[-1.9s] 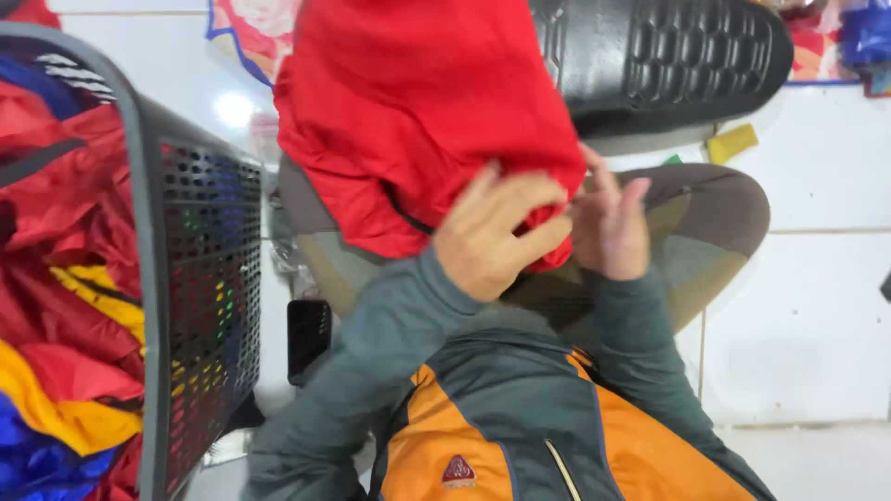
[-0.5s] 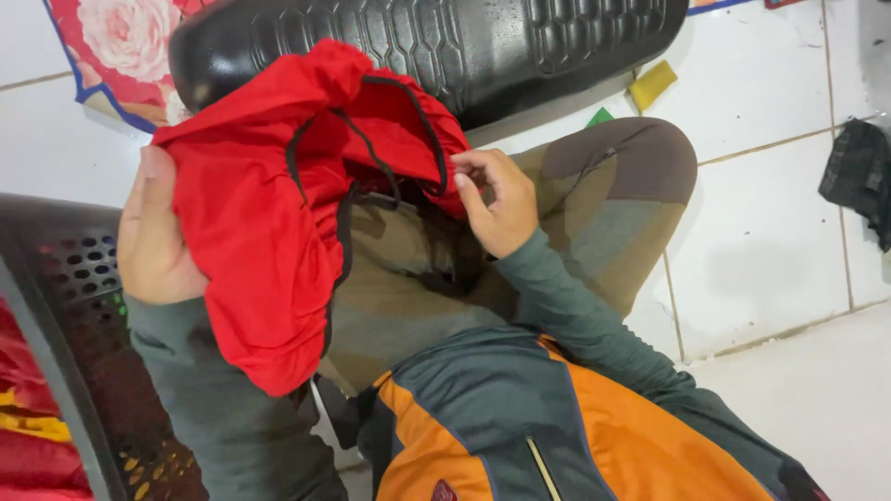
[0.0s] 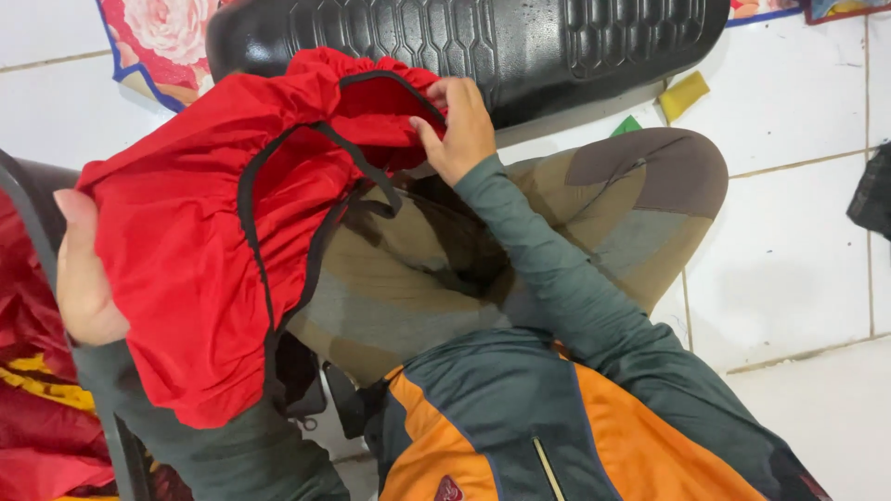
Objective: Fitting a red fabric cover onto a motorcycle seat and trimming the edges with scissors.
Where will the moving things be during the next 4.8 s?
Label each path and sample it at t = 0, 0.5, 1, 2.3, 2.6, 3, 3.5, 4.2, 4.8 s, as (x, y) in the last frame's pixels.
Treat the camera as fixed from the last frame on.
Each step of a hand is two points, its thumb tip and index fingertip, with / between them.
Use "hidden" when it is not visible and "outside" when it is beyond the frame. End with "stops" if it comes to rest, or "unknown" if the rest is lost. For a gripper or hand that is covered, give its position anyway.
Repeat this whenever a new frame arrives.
red fabric seat cover with black trim: (258, 202) (253, 99) (348, 78) (387, 68) (363, 64) (431, 69) (434, 56) (394, 46) (363, 57)
right hand: (422, 122)/(433, 97) (508, 64)/(496, 63) (522, 126)/(515, 112) (545, 79)/(527, 75) (547, 73)/(534, 64) (632, 29)/(625, 23) (528, 59)/(526, 29) (485, 92)/(484, 91) (495, 89)/(491, 80)

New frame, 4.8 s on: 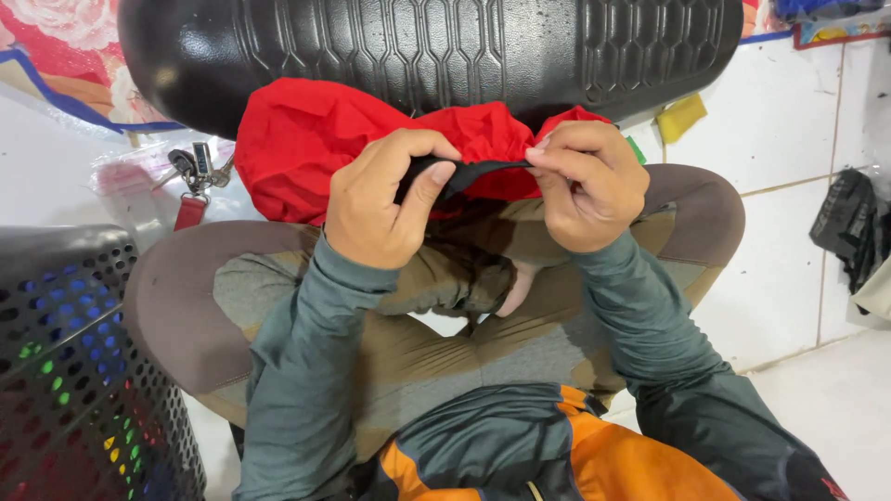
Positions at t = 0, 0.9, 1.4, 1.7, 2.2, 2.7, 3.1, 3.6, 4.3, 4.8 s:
red fabric seat cover with black trim: (369, 128) (370, 131) (346, 142) (350, 144) (357, 143) (364, 145) (371, 150) (374, 155) (390, 151) (378, 152)
left hand: (445, 171)/(448, 154) (445, 189)/(432, 181) (447, 180)/(430, 181) (457, 188)/(436, 181) (472, 184)/(448, 172) (471, 184)/(451, 164) (491, 214)/(482, 157) (491, 206)/(494, 181) (494, 197)/(506, 169) (488, 197)/(499, 156)
right hand: (529, 157)/(531, 156) (517, 150)/(513, 143) (503, 191)/(509, 173) (474, 213)/(473, 196) (508, 184)/(514, 183) (485, 209)/(489, 202) (499, 181)/(506, 180) (550, 181)/(541, 178) (804, 193)/(822, 180) (722, 220)/(718, 202)

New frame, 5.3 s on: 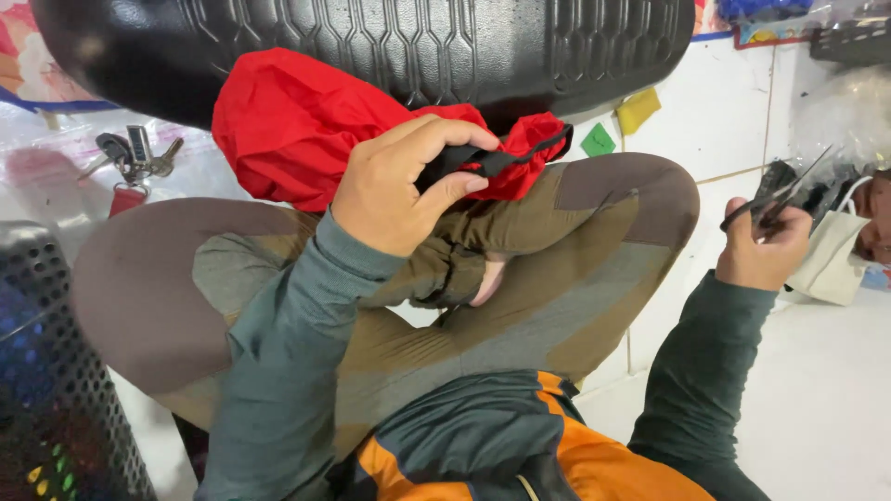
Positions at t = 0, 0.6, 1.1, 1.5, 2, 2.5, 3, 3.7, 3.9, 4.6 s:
red fabric seat cover with black trim: (355, 125) (364, 118) (373, 120) (372, 119) (372, 117) (373, 119) (371, 119) (367, 121) stops
black-handled scissors: (782, 195) (541, 213) (528, 216) (533, 215) (532, 216) (529, 218) (528, 219) (531, 216) (542, 211) (526, 217)
left hand: (477, 183)/(485, 143) (473, 195)/(490, 147) stops
right hand: (735, 208)/(765, 214) (532, 257)/(580, 223) (532, 260)/(568, 227) (529, 258)/(574, 229) (536, 259)/(568, 234) (535, 255)/(566, 233) (536, 250)/(563, 232) (531, 246)/(558, 234) (525, 248)/(568, 230) (525, 251)/(559, 233)

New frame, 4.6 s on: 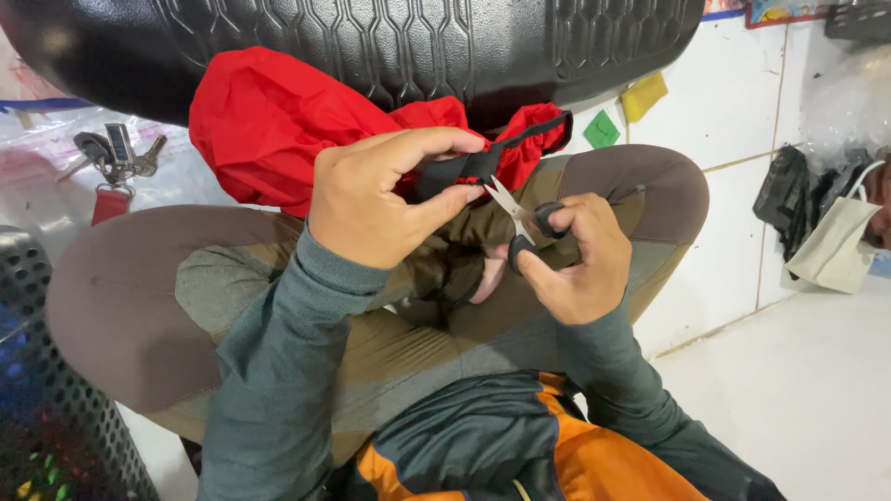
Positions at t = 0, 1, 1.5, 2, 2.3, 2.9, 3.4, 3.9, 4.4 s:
black-handled scissors: (518, 214) (515, 211) (525, 207) (515, 207) (512, 205) (513, 206) (509, 209) (539, 203) (589, 180)
left hand: (466, 194)/(469, 139) (460, 197)/(463, 141) (461, 193)/(460, 137) (463, 199)/(465, 141) (462, 198)/(466, 142) (459, 198)/(465, 142) (460, 196)/(461, 139) (462, 191)/(457, 128) (445, 169)/(449, 122)
right hand: (518, 249)/(553, 231) (520, 242)/(548, 233) (520, 244)/(550, 230) (502, 241)/(549, 222) (515, 241)/(542, 223) (511, 242)/(540, 232) (513, 243)/(537, 241) (510, 251)/(546, 217) (542, 238)/(550, 178)

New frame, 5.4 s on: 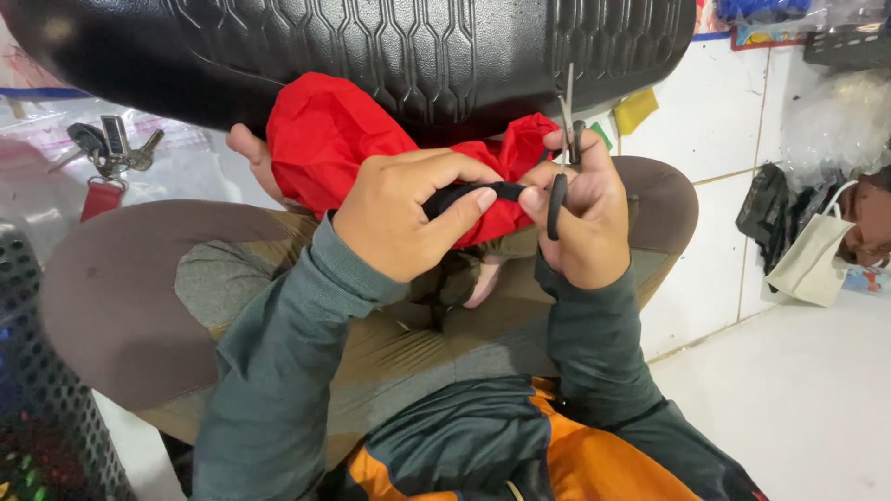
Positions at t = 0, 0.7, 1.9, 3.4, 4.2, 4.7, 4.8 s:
black-handled scissors: (568, 139) (561, 133) (532, 214) (515, 204) (511, 200) stops
left hand: (480, 200)/(489, 182) (486, 225)/(503, 173) (481, 208)/(502, 166) (472, 183)/(470, 138) (466, 181)/(471, 130) (465, 169)/(477, 131) (463, 169)/(475, 129)
right hand: (530, 197)/(556, 139) (529, 196)/(529, 141) (511, 256)/(566, 234) (506, 230)/(543, 238) (493, 237)/(535, 228) (488, 228)/(538, 232) (492, 225)/(539, 233)

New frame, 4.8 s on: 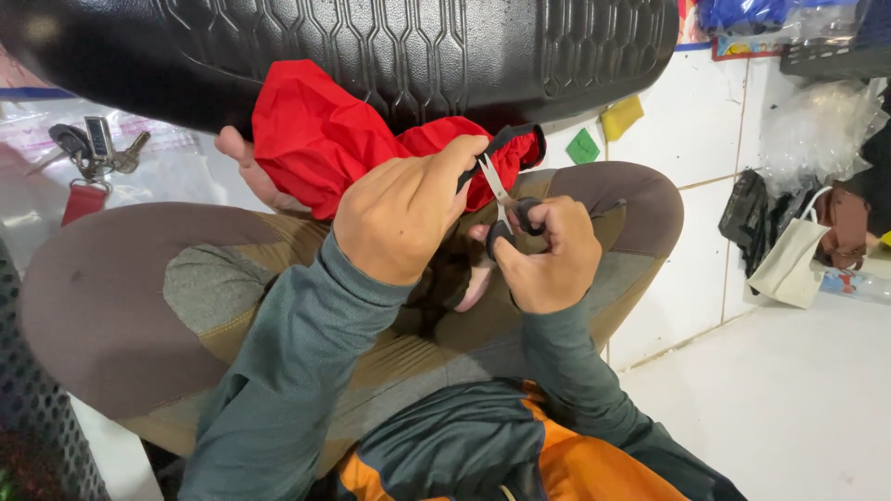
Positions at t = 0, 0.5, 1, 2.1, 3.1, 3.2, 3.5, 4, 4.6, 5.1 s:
red fabric seat cover with black trim: (365, 143) (364, 144) (365, 137) (380, 145) (339, 131) (335, 131) (351, 144) (366, 151) (391, 124) (382, 141)
black-handled scissors: (504, 200) (503, 197) (551, 202) (545, 305) (573, 182) (549, 180) (626, 165) (611, 136) (662, 162) (609, 59)
left hand: (458, 172)/(471, 132) (454, 171)/(460, 128) (456, 178)/(450, 116) (461, 204)/(485, 166) (448, 181)/(446, 135) (459, 197)/(449, 131) (456, 191)/(453, 102) (454, 189)/(453, 158) (470, 180)/(474, 141) (455, 173)/(453, 138)
right hand: (484, 228)/(531, 236) (504, 221)/(533, 218) (515, 218)/(551, 177) (542, 236)/(578, 252) (540, 196)/(589, 165) (532, 198)/(577, 159) (564, 187)/(573, 165) (547, 171)/(573, 139) (589, 205)/(616, 156) (576, 88)/(604, 89)

